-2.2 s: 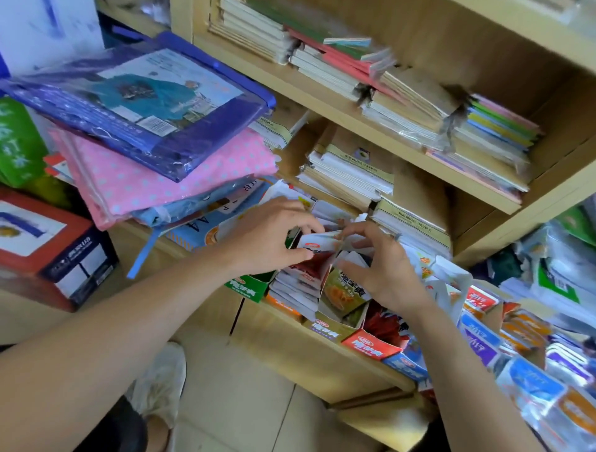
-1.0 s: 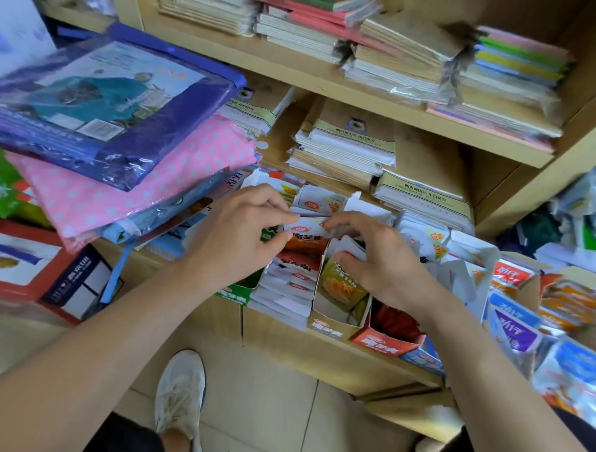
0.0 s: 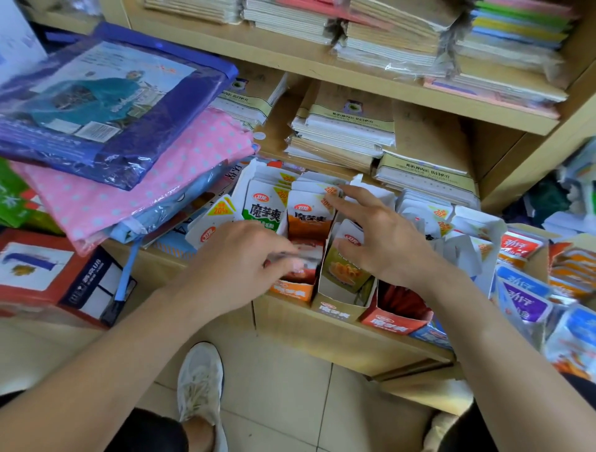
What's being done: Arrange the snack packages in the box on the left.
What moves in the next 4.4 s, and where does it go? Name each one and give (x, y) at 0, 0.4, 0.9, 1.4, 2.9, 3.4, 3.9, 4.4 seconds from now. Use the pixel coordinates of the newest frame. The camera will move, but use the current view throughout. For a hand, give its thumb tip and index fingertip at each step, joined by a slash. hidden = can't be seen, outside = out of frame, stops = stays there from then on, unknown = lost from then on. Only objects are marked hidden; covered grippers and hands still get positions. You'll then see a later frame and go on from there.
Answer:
red snack packet: (296, 267) (292, 250) (259, 245) (228, 229) (441, 399) (461, 383) (414, 269) (445, 241)
red snack packet: hidden hidden hidden hidden outside outside (459, 412) (470, 397)
green snack packet: hidden hidden (279, 240) (250, 229) outside (538, 429) (591, 407) outside
orange snack packet: hidden hidden (298, 242) (272, 234) outside outside outside outside
left hand: (303, 261)/(304, 255) (280, 217)/(284, 209) (224, 201)/(233, 191) (206, 179)/(216, 175) (426, 333)/(427, 327) (477, 413)/(454, 376) (399, 261)/(408, 270) (430, 260)/(413, 269)
right hand: (339, 236)/(328, 189) (339, 236)/(329, 188) (339, 238)/(330, 183) (334, 235)/(327, 186) outside/(430, 409) (468, 447)/(473, 394) (529, 419)/(513, 380) (546, 406)/(536, 368)

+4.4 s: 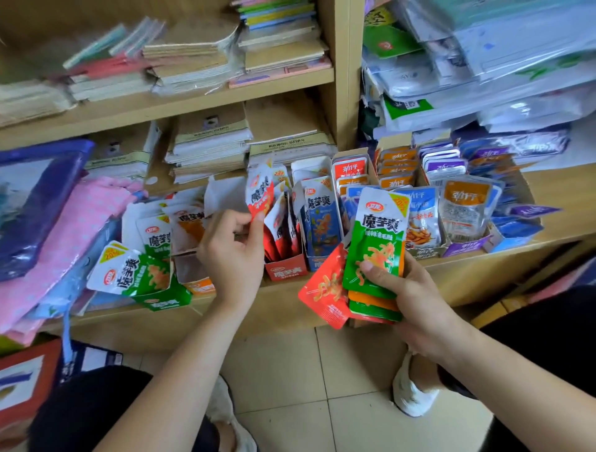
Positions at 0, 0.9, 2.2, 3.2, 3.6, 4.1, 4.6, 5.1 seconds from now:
red snack packet: (326, 289) (216, 197) hidden hidden hidden hidden hidden hidden
green snack packet: (377, 240) (357, 235) (264, 273) (149, 255) (118, 268) hidden hidden hidden
orange snack packet: (374, 301) (355, 291) (298, 332) (234, 261) (232, 259) (198, 211) (176, 234) (188, 249)
green snack packet: (374, 312) (354, 303) (301, 343) (210, 299) (196, 295) (112, 291) (87, 292) (89, 290)
red snack packet: hidden hidden (307, 350) (233, 329) (184, 322) (120, 314) (55, 306) (55, 302)
left hand: (257, 213)/(251, 225) (228, 223)/(219, 229) (275, 276)/(245, 256) (150, 271)/(136, 278) (199, 283)/(209, 273) (116, 298)/(110, 291) (91, 296)/(81, 292) (90, 295)/(86, 290)
right hand: (362, 267)/(365, 247) (345, 260)/(349, 240) (268, 308)/(275, 279) (219, 263)/(217, 253) (218, 264)/(213, 254) (195, 214)/(196, 229) (154, 220)/(162, 209) (174, 228)/(200, 234)

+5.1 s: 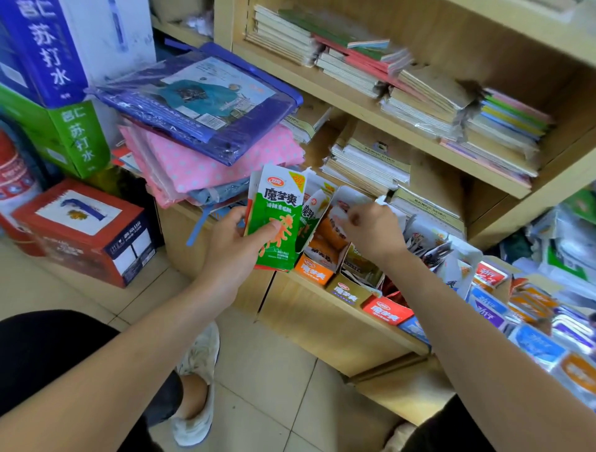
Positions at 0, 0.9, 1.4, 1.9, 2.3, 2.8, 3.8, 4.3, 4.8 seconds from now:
orange snack packet: (331, 235) (335, 233) (322, 244) (322, 244) hidden hidden hidden hidden hidden
green snack packet: (277, 217) (276, 215) (276, 214) (284, 217) (331, 241) (365, 237) (300, 184) hidden hidden
olive-gold snack packet: hidden hidden hidden hidden (312, 209) (325, 215) (251, 177) (298, 203) (433, 190)
red snack packet: (250, 207) (250, 208) (251, 204) (259, 206) (298, 211) (297, 200) (217, 167) (268, 174) (304, 200)
left hand: (277, 222)/(272, 215) (277, 217)/(272, 212) (277, 218)/(272, 211) (285, 221)/(280, 213) (335, 261)/(317, 226) (316, 224)/(314, 211) (245, 182)/(239, 175) (290, 210)/(276, 187) (306, 207)/(306, 193)
right hand: (340, 214)/(357, 235) (358, 215)/(365, 231) (344, 228)/(344, 221) (335, 267)/(322, 247) (331, 260)/(341, 240) (372, 249)/(382, 257) (309, 213)/(303, 216) (311, 201)/(317, 196) (445, 192)/(453, 198)

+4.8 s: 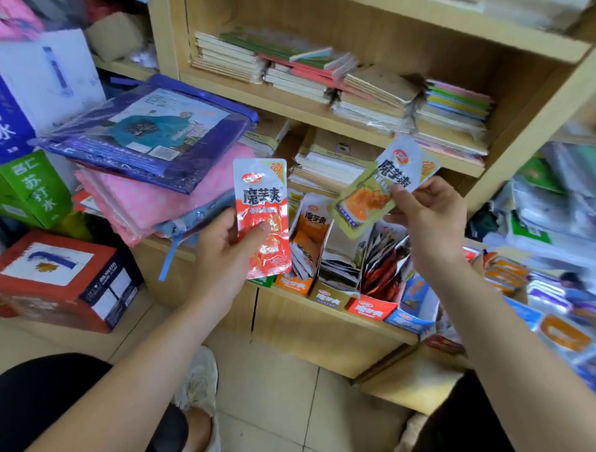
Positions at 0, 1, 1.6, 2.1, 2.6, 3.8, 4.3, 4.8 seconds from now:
olive-gold snack packet: (384, 186) (342, 259) hidden hidden hidden hidden hidden hidden
red snack packet: (263, 217) (293, 228) (473, 246) (456, 270) (407, 270) hidden hidden hidden
left hand: (265, 224)/(263, 210) (291, 234)/(294, 229) (374, 292)/(374, 268) (383, 276)/(383, 257) (378, 278)/(384, 257) (390, 277)/(396, 255) (389, 279)/(396, 256) (421, 293)/(429, 267)
right hand: (396, 186)/(403, 191) (344, 251)/(338, 246) (488, 249)/(498, 255) (467, 276)/(476, 280) (406, 278)/(416, 253) (413, 299)/(430, 265) (437, 293)/(430, 279) (424, 274)/(435, 244)

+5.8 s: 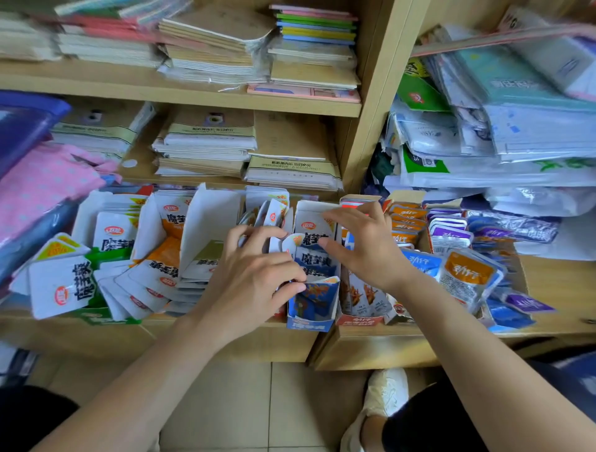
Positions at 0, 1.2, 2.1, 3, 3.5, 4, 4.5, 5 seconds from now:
bunch of blue snack packets: (315, 270) (322, 286) (319, 293) (313, 285) (315, 288) (315, 279) (314, 278) (306, 292)
left hand: (304, 281)/(299, 284) (305, 292)/(299, 299) (304, 308)/(298, 300) (304, 301)/(303, 290) (304, 307)/(303, 287) (303, 307)/(303, 285) (307, 293)/(302, 290) (247, 300)/(250, 258)
right hand: (321, 241)/(325, 218) (335, 288)/(323, 265) (330, 272)/(325, 257) (330, 267)/(323, 268) (329, 257)/(327, 248) (331, 244)/(329, 243) (336, 228)/(331, 220) (296, 310)/(289, 251)

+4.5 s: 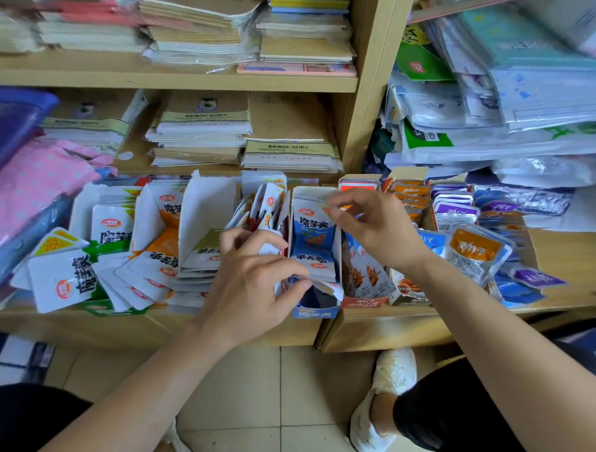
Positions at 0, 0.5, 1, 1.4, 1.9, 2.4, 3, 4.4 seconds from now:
bunch of blue snack packets: (315, 261) (309, 273) (308, 260) (307, 249) (307, 236) (307, 236) (307, 236) (315, 253)
bunch of olive-gold snack packets: (199, 268) (191, 269) (183, 269) (179, 272) (186, 277) (195, 271) (199, 271) (206, 268)
left hand: (308, 276)/(303, 274) (245, 286)/(246, 243) (174, 258)/(171, 271) (178, 274)/(181, 274) (163, 307)/(171, 281) (126, 270)/(127, 270) (132, 268)/(129, 264) (307, 286)/(313, 287)
right hand: (335, 209)/(330, 202) (297, 294)/(286, 235) (235, 279)/(227, 242) (234, 273)/(233, 249) (222, 276)/(201, 250) (229, 276)/(213, 268) (230, 241)/(205, 251) (450, 285)/(455, 242)

